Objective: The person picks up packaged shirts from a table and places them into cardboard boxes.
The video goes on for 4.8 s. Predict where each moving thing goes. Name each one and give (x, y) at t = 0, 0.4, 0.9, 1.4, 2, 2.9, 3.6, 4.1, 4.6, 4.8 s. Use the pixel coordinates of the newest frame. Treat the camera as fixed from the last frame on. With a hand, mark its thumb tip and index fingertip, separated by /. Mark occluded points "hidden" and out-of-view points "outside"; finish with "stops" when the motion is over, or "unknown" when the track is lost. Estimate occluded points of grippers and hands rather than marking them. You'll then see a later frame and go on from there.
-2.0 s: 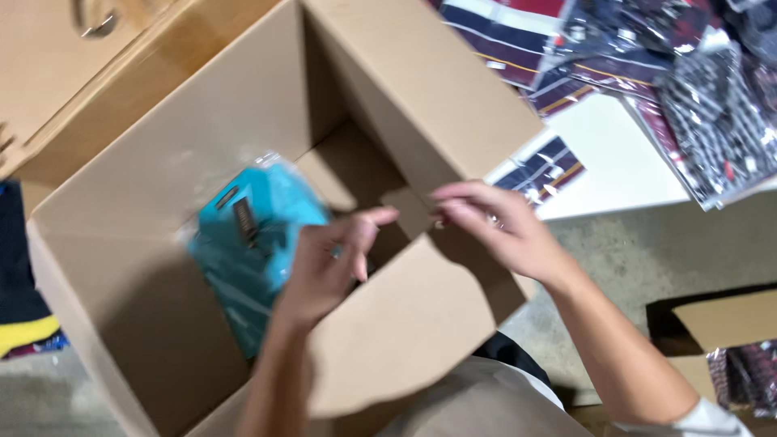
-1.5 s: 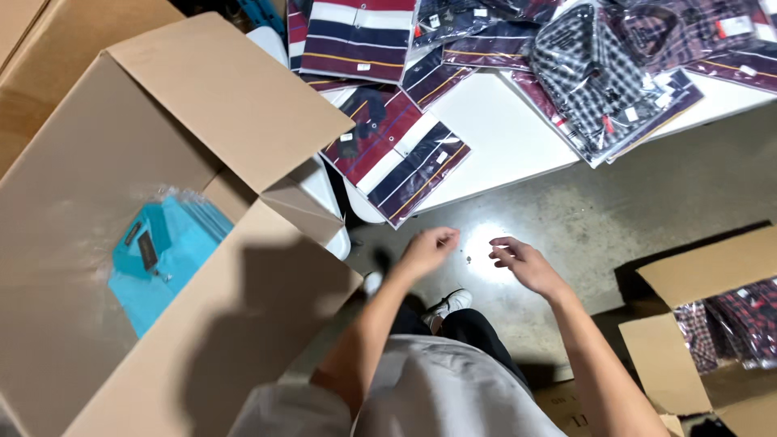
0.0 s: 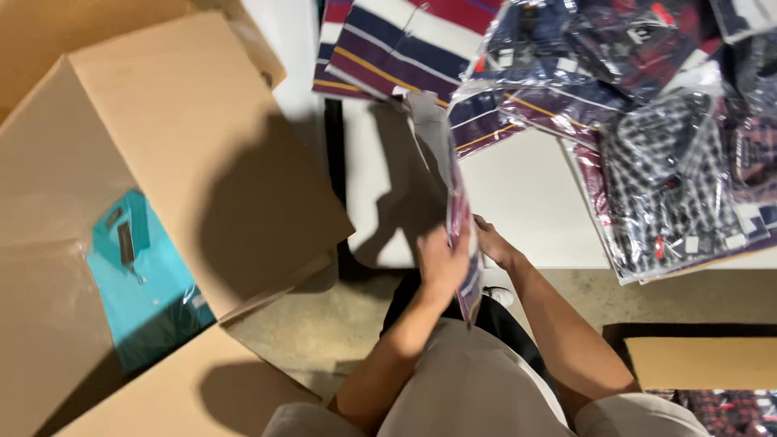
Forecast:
bagged maroon, white and navy striped polo: (452, 200) (690, 237) outside outside outside outside outside outside outside hidden
left hand: (470, 223)/(461, 243) (593, 257)/(589, 254) outside outside outside outside outside outside outside outside/(543, 419)
right hand: (462, 211)/(464, 213) (717, 262)/(685, 245) outside outside outside outside outside outside (532, 364)/(537, 368) (584, 282)/(578, 274)

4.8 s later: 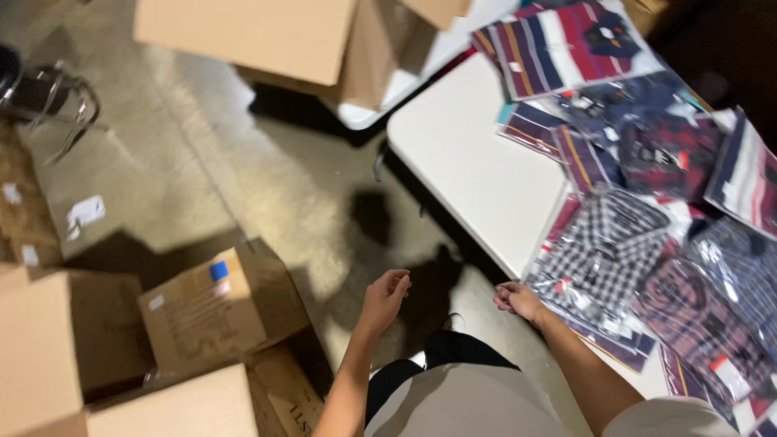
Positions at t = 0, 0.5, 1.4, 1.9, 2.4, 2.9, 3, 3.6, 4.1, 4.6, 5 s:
bagged black and white plaid shirt: (603, 257) (590, 262) (575, 253) (575, 279) outside outside outside outside outside outside outside
left hand: (405, 277)/(408, 275) (481, 248)/(476, 251) (500, 222)/(496, 225) (551, 245)/(536, 243) (638, 415)/(628, 392) outside outside outside outside outside outside
right hand: (497, 288)/(497, 288) (581, 284)/(598, 285) (589, 266)/(587, 269) (612, 284)/(638, 304) outside outside outside outside outside outside outside

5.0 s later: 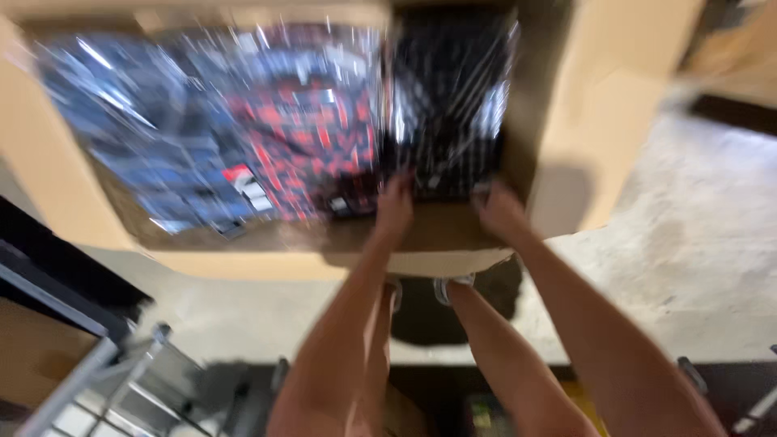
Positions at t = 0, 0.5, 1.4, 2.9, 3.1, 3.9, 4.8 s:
left hand: (408, 188)/(410, 173) (456, 400)/(444, 432) outside unknown
right hand: (475, 200)/(488, 191) (523, 369)/(517, 334) outside outside outside unknown

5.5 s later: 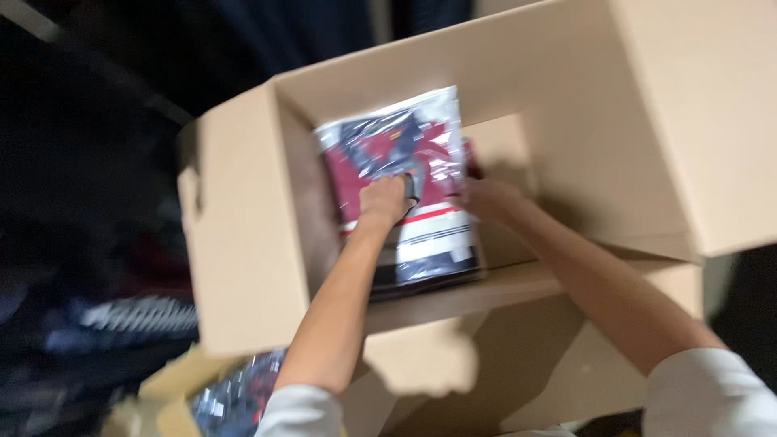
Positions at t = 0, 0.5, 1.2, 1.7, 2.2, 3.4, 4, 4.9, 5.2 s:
bagged maroon polo with white panel and red stripe: (401, 192) (567, 250) hidden hidden hidden hidden hidden hidden hidden
left hand: (412, 203)/(403, 189) outside outside outside outside outside outside outside outside
right hand: (478, 196)/(472, 189) outside outside outside outside outside outside outside outside

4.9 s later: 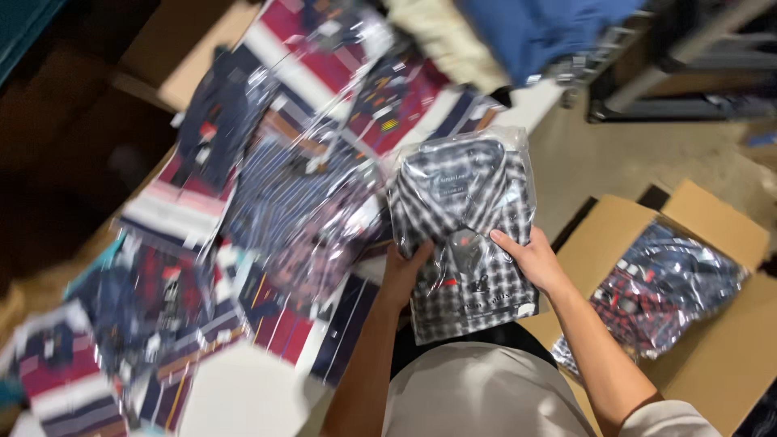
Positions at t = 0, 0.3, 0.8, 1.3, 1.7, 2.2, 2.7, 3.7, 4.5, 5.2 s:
bagged black and white plaid shirt: (464, 237) (616, 214) (718, 220) (723, 300) (711, 368) (619, 363) (593, 366) (604, 368) stops
bagged maroon, white and navy striped polo: (310, 318) (310, 318) hidden hidden hidden hidden hidden hidden (304, 291) (348, 328)
left hand: (431, 245)/(403, 236) (606, 200)/(557, 189) (745, 182)/(672, 169) (721, 266)/(712, 255) (706, 330)/(711, 325) (620, 338)/(625, 334) (592, 349)/(593, 339) (632, 342)/(628, 346) (526, 337)/(524, 331) (528, 374)/(519, 367)
right hand: (487, 233)/(493, 237) (639, 220)/(638, 234) (718, 250)/(709, 255) (744, 332)/(690, 352) (712, 400)/(682, 412) (589, 382)/(589, 389) (565, 368)/(563, 378) (577, 326)/(561, 335) (389, 277)/(385, 270) (384, 319)/(385, 311)

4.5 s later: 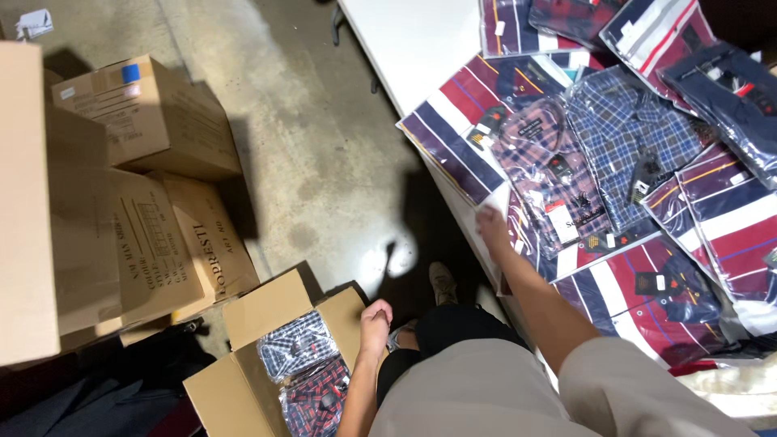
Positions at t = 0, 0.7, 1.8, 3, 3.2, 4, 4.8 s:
bagged maroon, white and navy striped polo: (474, 124) (422, 148) (186, 316) outside outside outside outside
left hand: (383, 317)/(391, 318) (358, 305)/(370, 301) (188, 338)/(203, 345) outside outside outside outside
right hand: (477, 216)/(481, 214) (447, 197)/(451, 199) (288, 244)/(290, 234) outside outside outside outside

